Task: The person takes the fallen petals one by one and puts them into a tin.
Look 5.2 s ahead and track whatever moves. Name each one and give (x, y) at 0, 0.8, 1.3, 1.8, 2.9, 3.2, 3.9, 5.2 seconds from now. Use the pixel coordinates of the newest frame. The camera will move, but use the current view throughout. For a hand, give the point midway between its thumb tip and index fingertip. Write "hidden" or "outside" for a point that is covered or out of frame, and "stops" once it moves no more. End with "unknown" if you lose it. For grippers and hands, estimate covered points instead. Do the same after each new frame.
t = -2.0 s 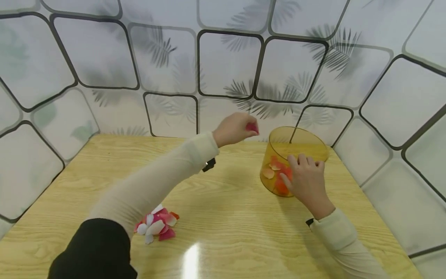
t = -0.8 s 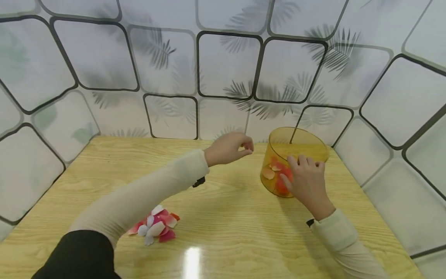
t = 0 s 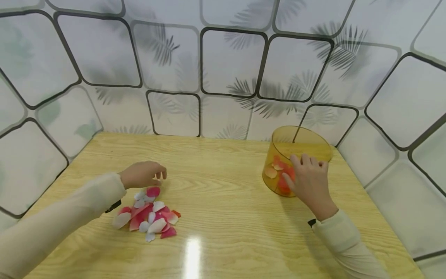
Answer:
deep pink petal: (153, 191) (155, 190) (155, 181) (204, 154) (292, 138) hidden hidden hidden
left hand: (164, 182) (157, 190) (157, 180) (206, 154) (293, 137) (288, 142) (213, 183) (162, 229)

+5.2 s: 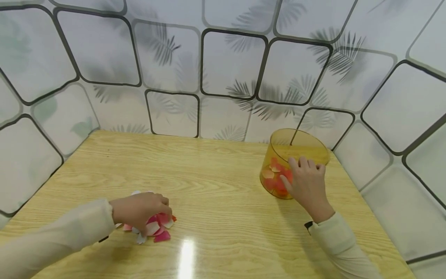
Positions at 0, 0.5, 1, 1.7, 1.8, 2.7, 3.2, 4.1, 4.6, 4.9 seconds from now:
magenta petal: (162, 236) (162, 236) (171, 222) (188, 219) (188, 219) (190, 214) (212, 180) (287, 133) (286, 142) (287, 144)
left hand: (160, 229) (165, 214) (166, 210) (176, 211) (181, 213) (189, 219) (213, 183) (289, 139) (286, 145) (286, 147)

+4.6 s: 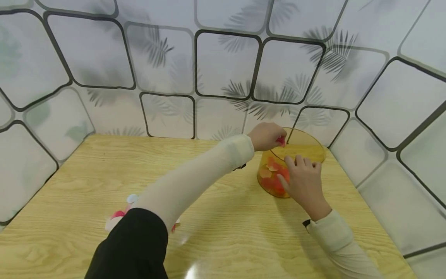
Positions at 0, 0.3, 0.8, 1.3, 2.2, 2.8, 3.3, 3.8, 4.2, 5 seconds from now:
pale pink and white petal: (171, 220) (171, 220) (171, 220) (171, 220) (171, 220) (171, 220) (174, 220) (181, 222) (184, 220) (188, 215)
left hand: (282, 144) (282, 146) (283, 146) (258, 158) (174, 222) (168, 222) (169, 224) (173, 227) (179, 219) (188, 217)

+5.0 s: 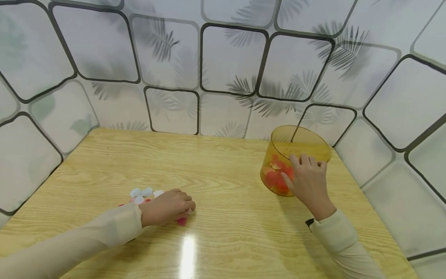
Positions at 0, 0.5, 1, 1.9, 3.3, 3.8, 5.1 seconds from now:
pale pink and white petal: (191, 212) (195, 196) (241, 151) (272, 167) stops
left hand: (190, 214) (194, 199) (241, 155) (289, 145) (181, 222) stops

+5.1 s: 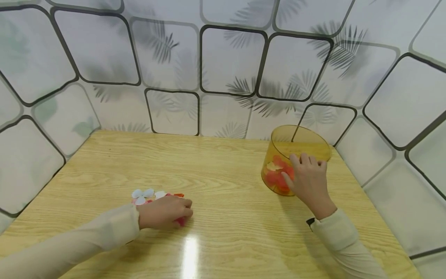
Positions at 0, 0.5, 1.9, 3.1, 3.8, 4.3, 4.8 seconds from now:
deep pink petal: (182, 222) (186, 212) (278, 128) hidden hidden hidden hidden
left hand: (182, 223) (186, 216) (280, 135) (226, 177) (168, 218) (161, 217) (164, 215)

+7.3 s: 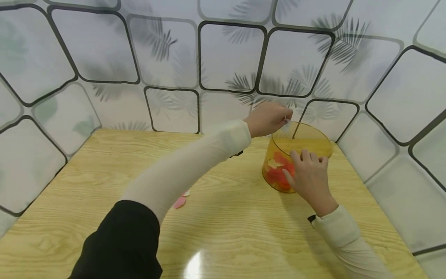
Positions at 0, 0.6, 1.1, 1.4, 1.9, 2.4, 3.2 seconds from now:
white four-lobed flower petal: (286, 125) (277, 166) stops
left hand: (287, 123) (286, 130) (246, 147) (212, 164) (176, 194) (179, 195) (182, 192)

